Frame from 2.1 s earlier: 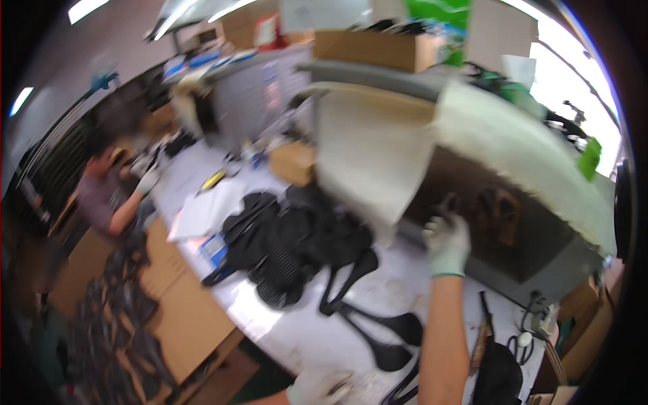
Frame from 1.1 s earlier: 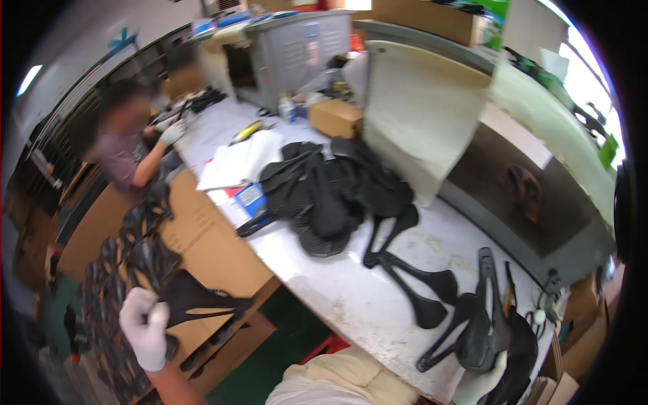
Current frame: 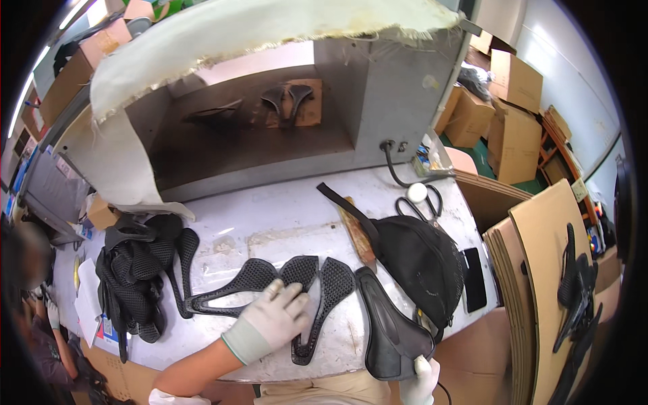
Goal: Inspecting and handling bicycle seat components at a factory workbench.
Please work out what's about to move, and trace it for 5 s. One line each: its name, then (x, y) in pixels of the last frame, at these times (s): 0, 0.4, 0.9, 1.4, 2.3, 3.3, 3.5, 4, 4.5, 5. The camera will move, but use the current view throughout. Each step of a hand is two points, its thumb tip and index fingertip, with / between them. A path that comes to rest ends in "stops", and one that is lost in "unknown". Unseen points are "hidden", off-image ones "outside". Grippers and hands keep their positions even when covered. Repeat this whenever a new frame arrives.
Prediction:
black bicycle saddle shell: (390, 329) (376, 335) (314, 358) (304, 363) (304, 352) (306, 370) (307, 365) (309, 367) stops
black honeycomb saddle pad: (317, 299) (267, 357) (212, 361) (305, 342) (308, 344) (308, 360) (310, 361) (315, 365) stops
left hand: (294, 326)/(303, 318) (253, 356)/(254, 342) (213, 391)/(182, 363) (294, 377)/(282, 338) (293, 361)/(289, 327) (306, 348)/(304, 310) (302, 346)/(302, 310) stops
right hand: (420, 359)/(405, 347) (392, 375)/(379, 365) outside (324, 369)/(324, 335) (326, 362)/(320, 330) (318, 356)/(319, 327) (324, 378)/(319, 344) outside/(324, 393) outside/(325, 388) outside/(322, 391)

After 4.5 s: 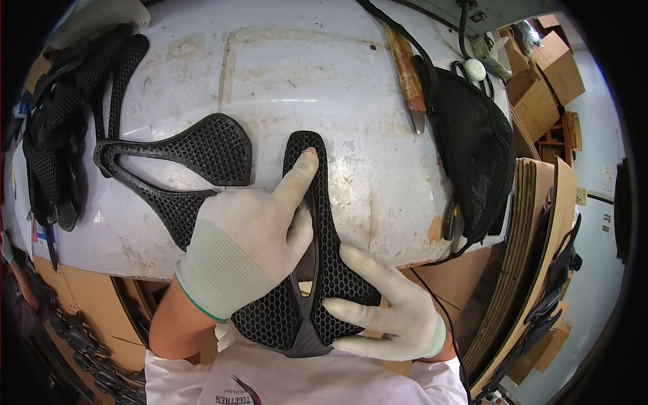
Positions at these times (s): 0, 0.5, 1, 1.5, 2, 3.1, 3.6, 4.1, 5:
black bicycle saddle shell: (306, 265) (307, 267) (306, 267) (304, 259) (304, 263) (299, 259) (299, 260) (299, 260) (284, 343)
black honeycomb saddle pad: (312, 258) (312, 257) (313, 256) (302, 256) (300, 257) (296, 253) (296, 254) (295, 254) (282, 327)
left hand: (288, 218)/(302, 158) (291, 215)/(306, 162) (292, 218)/(310, 164) (264, 356)/(269, 294) (264, 354)/(268, 296) (264, 321)/(275, 300) (265, 316)/(286, 309) (276, 233)/(265, 184) (281, 345)/(274, 298)
right hand: (339, 345)/(328, 307) (327, 348)/(318, 308) (338, 318)/(321, 301) (342, 313)/(326, 296) (338, 310)/(326, 293) (338, 314)/(320, 296) (337, 319)/(317, 299) (336, 314)/(317, 304) (284, 340)/(277, 297)

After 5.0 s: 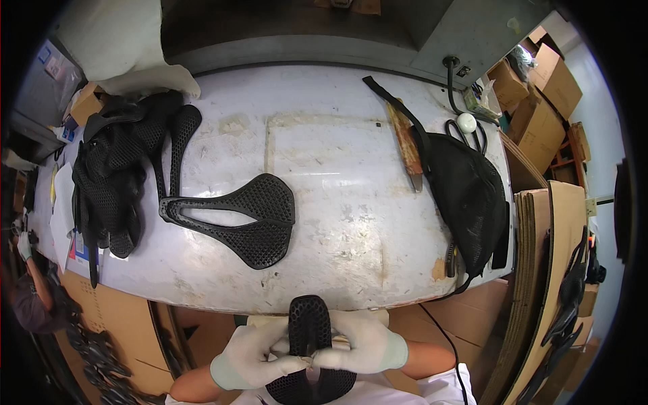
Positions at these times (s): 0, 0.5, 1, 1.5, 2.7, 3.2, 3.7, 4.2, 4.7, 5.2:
black bicycle saddle shell: (312, 362) (302, 352) (297, 356) hidden (242, 338) (299, 340) (292, 318) (307, 306) (302, 299) (303, 297)
black honeycomb saddle pad: (311, 349) (306, 366) (301, 369) hidden (237, 348) (293, 352) (291, 344) (304, 336) (299, 330) (299, 329)
left hand: (310, 361)/(306, 327) (303, 369)/(301, 344) (303, 379)/(301, 352) (312, 374)/(304, 368) (187, 352)/(201, 321) (223, 351)/(246, 328) (252, 369)/(258, 337) (282, 353)/(287, 323) (268, 347)/(275, 325) (277, 343)/(268, 324)
right hand: (312, 358)/(308, 327) (299, 394)/(334, 356) (300, 385)/(326, 366) (316, 387)/(335, 364) (299, 337)/(316, 324) (359, 373)/(375, 345) (336, 334)/(344, 316) (327, 341)/(364, 316) (332, 337)/(372, 318) (330, 338)/(373, 317)

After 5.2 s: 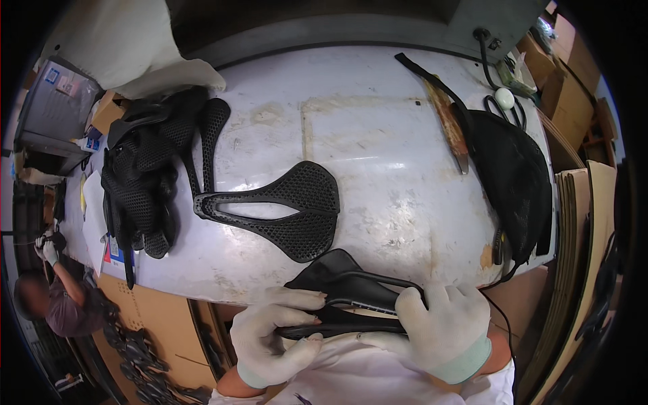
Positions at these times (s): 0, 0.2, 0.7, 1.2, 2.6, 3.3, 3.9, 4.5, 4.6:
black bicycle saddle shell: (346, 292) (339, 291) (348, 288) (339, 285) (355, 279) (316, 262) (309, 254) (325, 274) (324, 290)
black honeycomb saddle pad: (342, 325) (339, 325) (338, 321) (329, 312) (349, 257) (308, 247) (299, 244) (319, 261) (321, 278)
left hand: (319, 341)/(310, 322) (309, 333)/(298, 323) (322, 338)/(293, 311) (330, 321)/(303, 302) (362, 351)/(342, 250) (352, 350)/(291, 249) (354, 337)/(306, 259) (317, 313)/(321, 279) (314, 322)/(323, 289)
right hand: (374, 333)/(419, 309) (370, 329)/(412, 306) (366, 330)/(411, 301) (352, 326)/(411, 301) (393, 293)/(360, 273) (387, 304)/(347, 273) (380, 315)/(332, 283) (349, 345)/(360, 278) (370, 334)/(390, 263)

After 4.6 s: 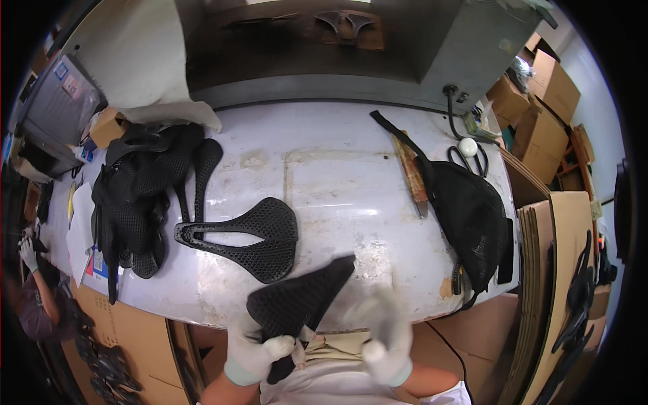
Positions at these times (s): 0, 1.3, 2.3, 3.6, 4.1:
black bicycle saddle shell: (296, 314) (313, 355) (335, 328) stops
black honeycomb saddle pad: (294, 304) (312, 367) (350, 351) (354, 357) (358, 351)
left hand: (287, 341)/(294, 314) (297, 384)/(302, 363) (338, 371)/(337, 345) (349, 377)/(339, 350) (339, 371)/(334, 346)
right hand: (336, 352)/(353, 293) (327, 386)/(316, 349) (340, 358)/(354, 332) (346, 359)/(357, 340) (348, 366)/(355, 339)

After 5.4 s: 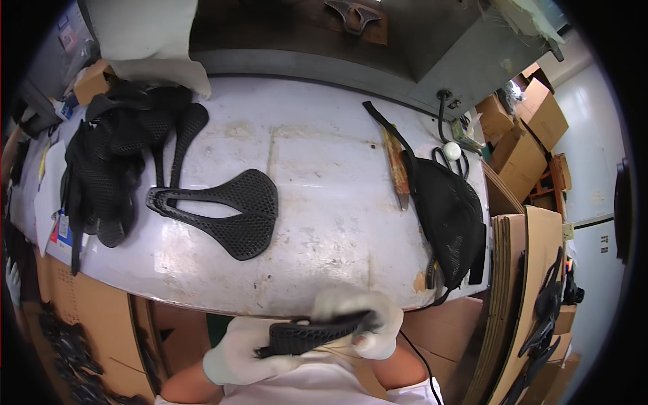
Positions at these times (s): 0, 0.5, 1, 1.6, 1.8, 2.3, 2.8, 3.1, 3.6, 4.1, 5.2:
black bicycle saddle shell: (314, 337) (310, 355) (308, 342) (305, 346) (310, 345) (309, 347) (322, 335) (318, 331) (326, 330) (321, 328) (311, 285)
black honeycomb saddle pad: (307, 336) (313, 362) (312, 350) (311, 352) (313, 352) (312, 353) (320, 341) (317, 337) (324, 337) (320, 336) (307, 281)
left hand: (295, 362)/(301, 332) (280, 374)/(289, 337) (294, 362)/(297, 328) (283, 350)/(278, 330) (277, 352)/(285, 330) (283, 357)/(290, 335) (307, 349)/(299, 324) (305, 338)/(293, 304) (318, 345)/(308, 305) (315, 342)/(303, 303) (309, 332)/(316, 261)
right hand: (351, 344)/(338, 314) (348, 354)/(332, 345) (331, 358)/(328, 343) (323, 361)/(322, 343) (328, 363)/(326, 343) (326, 359)/(326, 343) (331, 324)/(329, 321) (332, 309)/(327, 308) (333, 336)/(334, 303) (338, 319)/(331, 313) (330, 308)/(338, 285)

